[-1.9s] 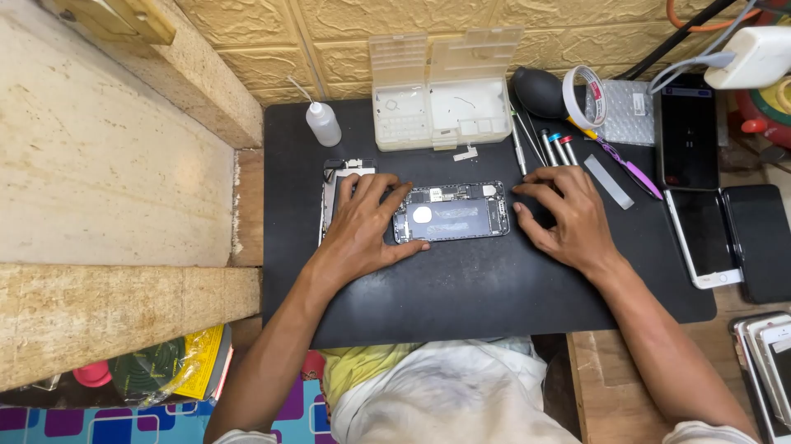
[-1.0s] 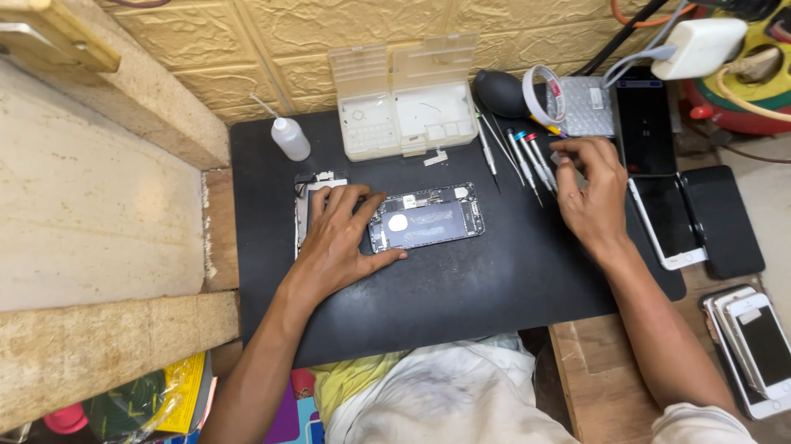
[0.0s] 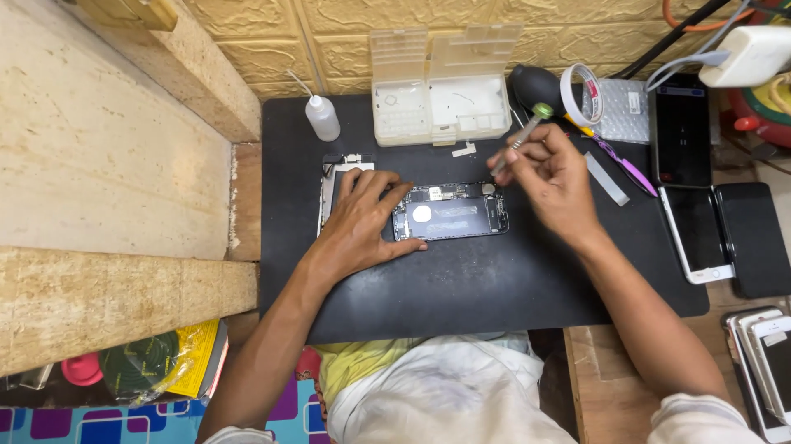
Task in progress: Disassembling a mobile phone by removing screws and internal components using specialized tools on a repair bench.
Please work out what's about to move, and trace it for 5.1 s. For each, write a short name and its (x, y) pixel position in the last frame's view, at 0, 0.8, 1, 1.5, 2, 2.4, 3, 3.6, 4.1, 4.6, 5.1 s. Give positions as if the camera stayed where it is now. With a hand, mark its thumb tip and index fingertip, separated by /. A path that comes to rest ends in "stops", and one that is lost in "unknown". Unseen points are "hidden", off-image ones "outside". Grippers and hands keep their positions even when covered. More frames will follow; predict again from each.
silver screwdriver with green cap: (519, 139) (490, 164) (490, 165) (480, 177) (486, 169) (488, 169) (489, 171) (516, 144) (492, 166) (489, 170) (497, 158)
right hand: (509, 154)/(512, 139) (484, 179)/(515, 134) (483, 180)/(512, 136) (476, 188)/(495, 148) (485, 182)/(504, 141) (484, 183)/(507, 138) (478, 186)/(511, 139) (496, 154)/(504, 139) (481, 170)/(487, 162) (474, 172)/(479, 164) (486, 164)/(491, 156)

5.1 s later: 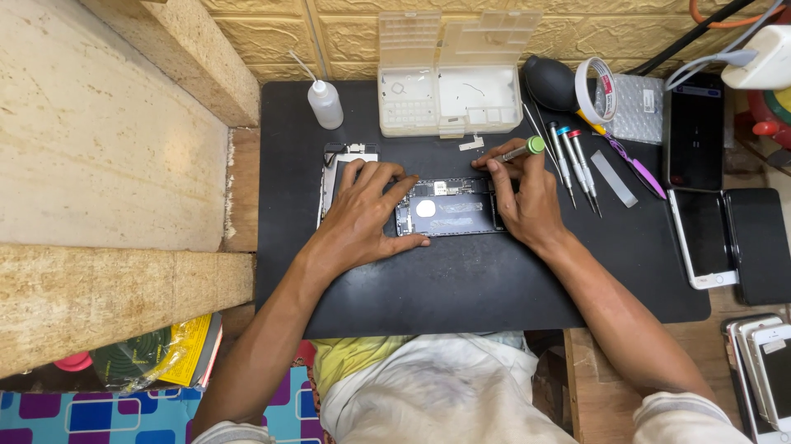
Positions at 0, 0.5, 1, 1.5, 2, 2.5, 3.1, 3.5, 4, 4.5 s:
silver screwdriver with green cap: (509, 154) (536, 140) (487, 166) (479, 168) (468, 170) (467, 167) (469, 164) (471, 164) (478, 161) (491, 150)
right hand: (497, 160)/(503, 152) (515, 146)/(526, 136) (477, 178)/(517, 134) (469, 179)/(502, 138) (464, 184)/(486, 139) (463, 180)/(482, 135) (473, 175)/(489, 131) (467, 180)/(494, 134) (465, 180)/(511, 126) (471, 172)/(532, 110)

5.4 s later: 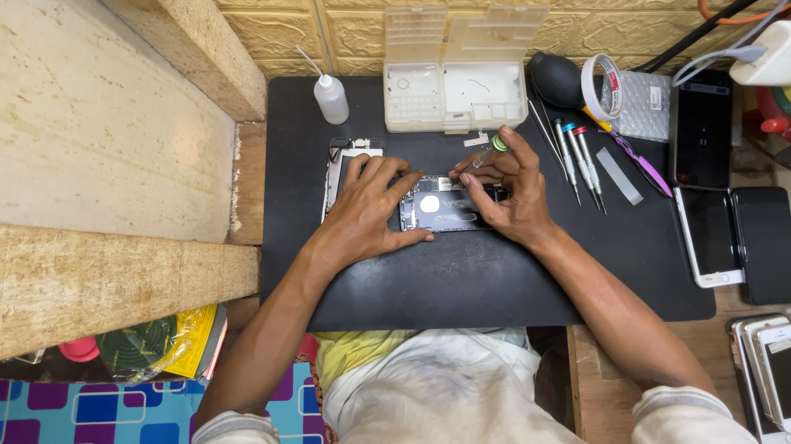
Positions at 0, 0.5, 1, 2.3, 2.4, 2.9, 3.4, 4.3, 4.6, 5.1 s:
silver screwdriver with green cap: (480, 160) (510, 132) (493, 148) (438, 153) (436, 153) (427, 159) (424, 154) stops
right hand: (470, 178)/(507, 122) (490, 143)/(500, 125) (478, 157)/(483, 146) (431, 168)/(464, 122) (431, 167)/(459, 123) (428, 170)/(445, 128) (431, 168)/(440, 126) (425, 173)/(432, 130) stops

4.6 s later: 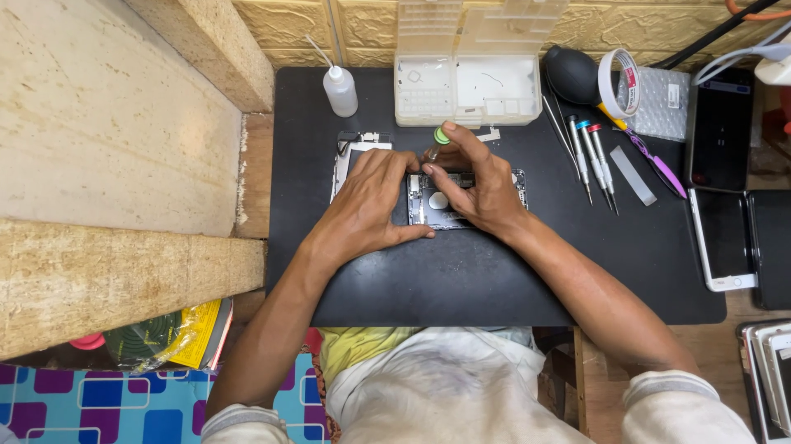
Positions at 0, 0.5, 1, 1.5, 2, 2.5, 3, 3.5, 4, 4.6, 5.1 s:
silver screwdriver with green cap: (433, 152) (432, 152) (434, 150) (437, 149) (446, 143) (509, 109) (483, 135) (501, 123) (449, 158) (454, 157) (448, 165)
left hand: (428, 236)/(418, 167) (429, 237)/(418, 168) (428, 237)/(418, 168) (429, 237)/(418, 168) (428, 237)/(418, 168) (428, 236)/(419, 170) (428, 236)/(419, 168) (429, 236)/(418, 169) (427, 236)/(419, 168) (417, 193)/(422, 161) (413, 195)/(420, 163)
right hand: (436, 167)/(446, 121) (435, 168)/(447, 121) (434, 167)/(450, 119) (438, 166)/(453, 119) (439, 165)/(474, 106) (486, 133)/(495, 108) (476, 149)/(473, 136) (489, 142)/(492, 123) (444, 174)/(475, 116) (449, 169)/(482, 117) (443, 176)/(470, 125)

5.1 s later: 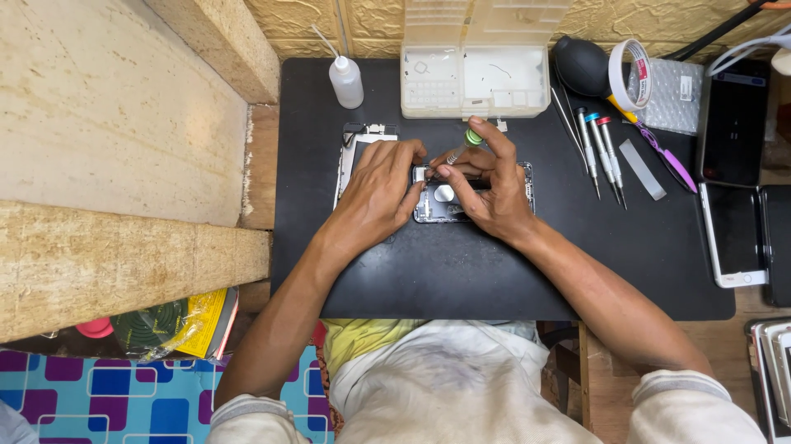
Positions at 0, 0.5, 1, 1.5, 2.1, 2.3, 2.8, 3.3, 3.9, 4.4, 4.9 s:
silver screwdriver with green cap: (452, 157) (446, 161) (440, 159) (439, 163) (440, 167) (442, 165) (452, 156) stops
right hand: (448, 168)/(475, 116) (442, 173)/(464, 125) (439, 172)/(451, 123) (441, 177)/(452, 128) (440, 180)/(457, 128) (438, 179)/(459, 124) (444, 173)/(477, 111) stops

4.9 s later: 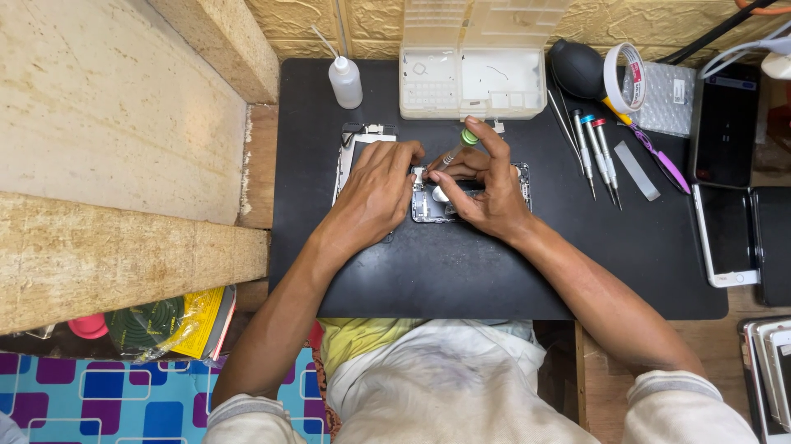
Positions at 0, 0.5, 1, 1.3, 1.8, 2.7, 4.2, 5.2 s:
silver screwdriver with green cap: (449, 158) (453, 156) (447, 157) (450, 157) (448, 158) (532, 91) (545, 146) (545, 146)
metal tweezers: (562, 118) (562, 118) (562, 118) (562, 118) (562, 118) hidden (490, 186) (451, 208)
right hand: (442, 174)/(472, 116) (445, 174)/(479, 114) (440, 175)/(467, 116) (443, 175)/(473, 117) (440, 176)/(470, 117) (515, 117)/(580, 33) (517, 212)/(506, 180) (468, 214)/(464, 210)

